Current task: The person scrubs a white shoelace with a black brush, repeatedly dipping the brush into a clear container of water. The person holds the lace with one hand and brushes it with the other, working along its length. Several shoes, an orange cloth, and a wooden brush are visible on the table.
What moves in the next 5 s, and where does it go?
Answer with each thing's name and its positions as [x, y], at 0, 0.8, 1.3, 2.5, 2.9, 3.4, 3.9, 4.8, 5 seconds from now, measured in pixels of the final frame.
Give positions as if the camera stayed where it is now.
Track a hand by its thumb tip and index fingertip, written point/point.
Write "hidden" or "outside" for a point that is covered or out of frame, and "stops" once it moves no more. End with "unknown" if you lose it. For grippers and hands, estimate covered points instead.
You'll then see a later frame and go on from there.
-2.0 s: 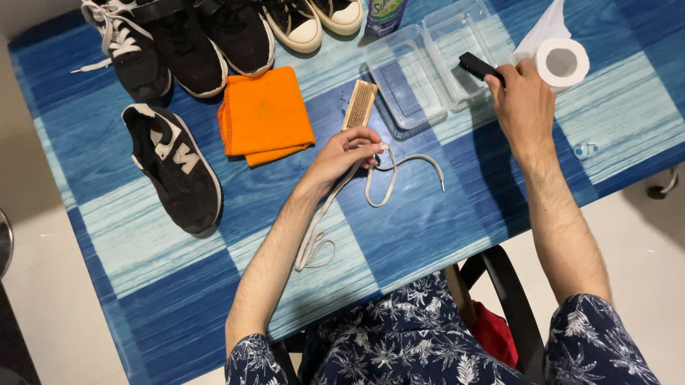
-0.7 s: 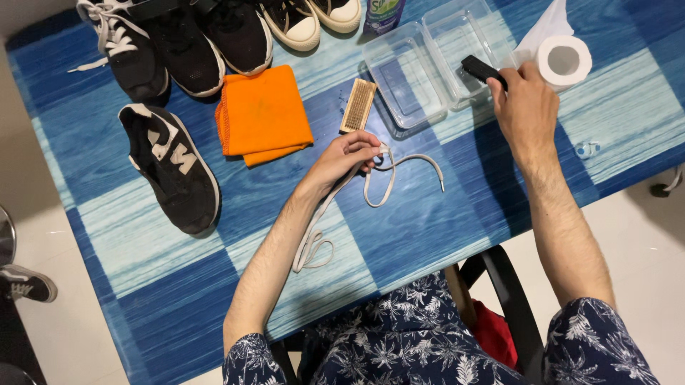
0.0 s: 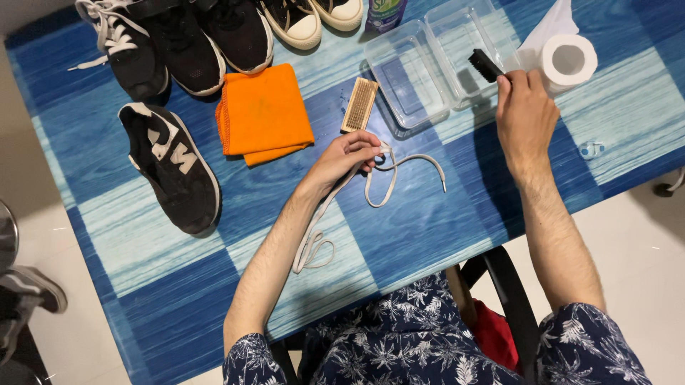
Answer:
black brush: [491, 71] [491, 66] [439, 93] [320, 166] [320, 166] [323, 161] [323, 163] stops
white shoelace: [354, 169] [340, 165] [322, 173] [299, 189] [302, 191] [302, 192] [300, 197] stops
left hand: [379, 150]/[378, 146] [362, 146]/[360, 142] [340, 153]/[339, 143] [296, 174]/[295, 159] [299, 178]/[297, 161] [299, 178]/[299, 162] [299, 177]/[301, 167] [298, 177]/[290, 175] [294, 176]/[285, 167]
right hand: [502, 77]/[509, 82] [506, 78]/[508, 83] [455, 105]/[455, 105] [329, 177]/[333, 164] [330, 178]/[333, 165] stops

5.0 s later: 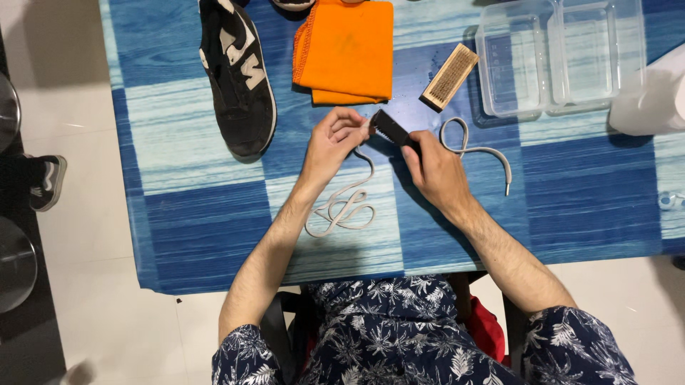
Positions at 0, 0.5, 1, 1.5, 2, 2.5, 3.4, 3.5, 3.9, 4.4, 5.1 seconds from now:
white shoelace: [360, 153] [359, 153] [349, 162] [357, 158] [356, 158] [357, 159] [354, 175] [352, 176] [356, 163] [358, 161] [365, 157]
left hand: [365, 132]/[359, 119] [355, 121]/[360, 120] [363, 142]/[366, 124] [367, 135]/[370, 112] [367, 135]/[370, 114] [367, 135]/[370, 119] [366, 159]/[369, 150] [369, 158]/[372, 151] [369, 141]/[377, 130] [369, 137]/[376, 120] [373, 138]/[376, 127]

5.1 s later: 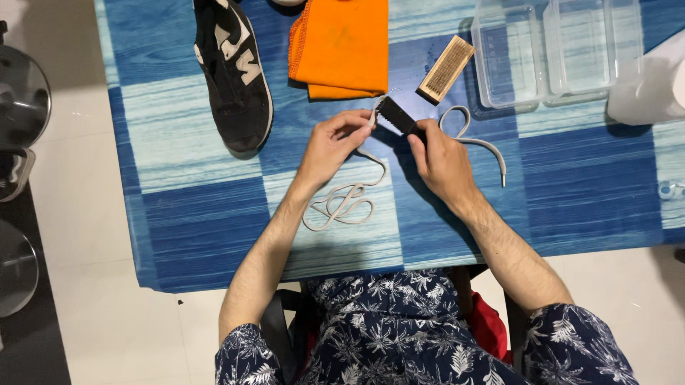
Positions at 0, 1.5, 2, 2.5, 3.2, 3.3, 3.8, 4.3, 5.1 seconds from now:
white shoelace: [362, 151] [356, 155] [351, 155] [351, 158] [354, 161] stops
left hand: [369, 131]/[372, 121] [365, 132]/[360, 138] [357, 121]/[351, 140] [361, 122]/[351, 141] [367, 137]/[369, 132] [365, 129]/[369, 122] [366, 125]/[376, 113] [362, 121]/[370, 105] [366, 121]/[373, 107]

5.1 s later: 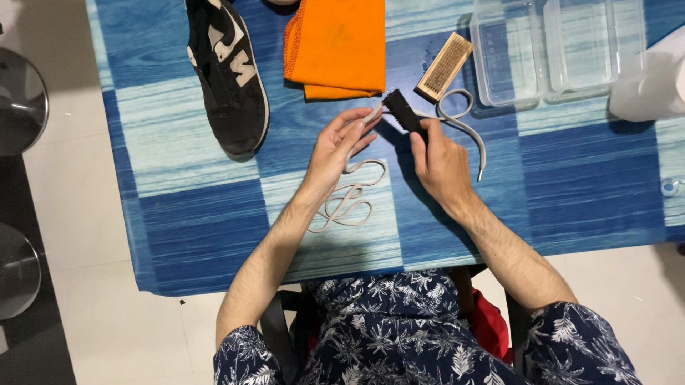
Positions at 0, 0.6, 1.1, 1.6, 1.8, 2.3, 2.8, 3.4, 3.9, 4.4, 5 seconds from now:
black brush: [406, 115] [405, 117] [409, 115] [393, 133] [390, 134] [394, 128] [400, 121] [402, 121] [400, 124] [388, 133] [409, 116]
white shoelace: [353, 167] [353, 169] [369, 146] [359, 163] stops
left hand: [363, 123]/[371, 107] [358, 124]/[361, 125] [382, 151]/[387, 151] [364, 128]/[379, 118] [361, 126]/[379, 111] [364, 129]/[376, 108] [363, 133]/[376, 117] [363, 133]/[380, 120] [362, 133]/[379, 121] [360, 135]/[381, 120] [368, 133]/[365, 144]
right hand: [414, 136]/[419, 129] [415, 134]/[410, 135] [419, 133]/[413, 133] [406, 148]/[407, 139] [399, 151]/[403, 142] [403, 146]/[407, 137] [408, 141]/[414, 132] [412, 139]/[418, 131] [413, 140]/[415, 134] [398, 152]/[405, 142] [420, 134]/[415, 136]

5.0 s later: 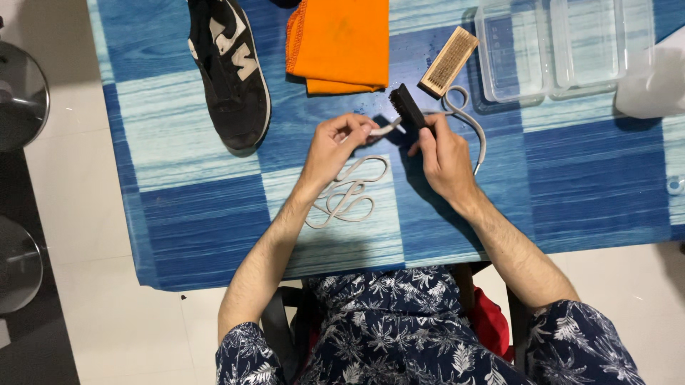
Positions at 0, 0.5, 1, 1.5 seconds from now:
black brush: [412, 111] [414, 110] [394, 133] [399, 127]
white shoelace: [362, 159] [381, 164] [363, 158] [365, 159]
left hand: [370, 128]/[367, 140] [381, 153]/[386, 135] [371, 131]/[375, 114] [370, 129]/[376, 117]
right hand: [423, 130]/[418, 132] [429, 128]/[420, 126] [409, 147]/[411, 134] [415, 141]/[416, 130]

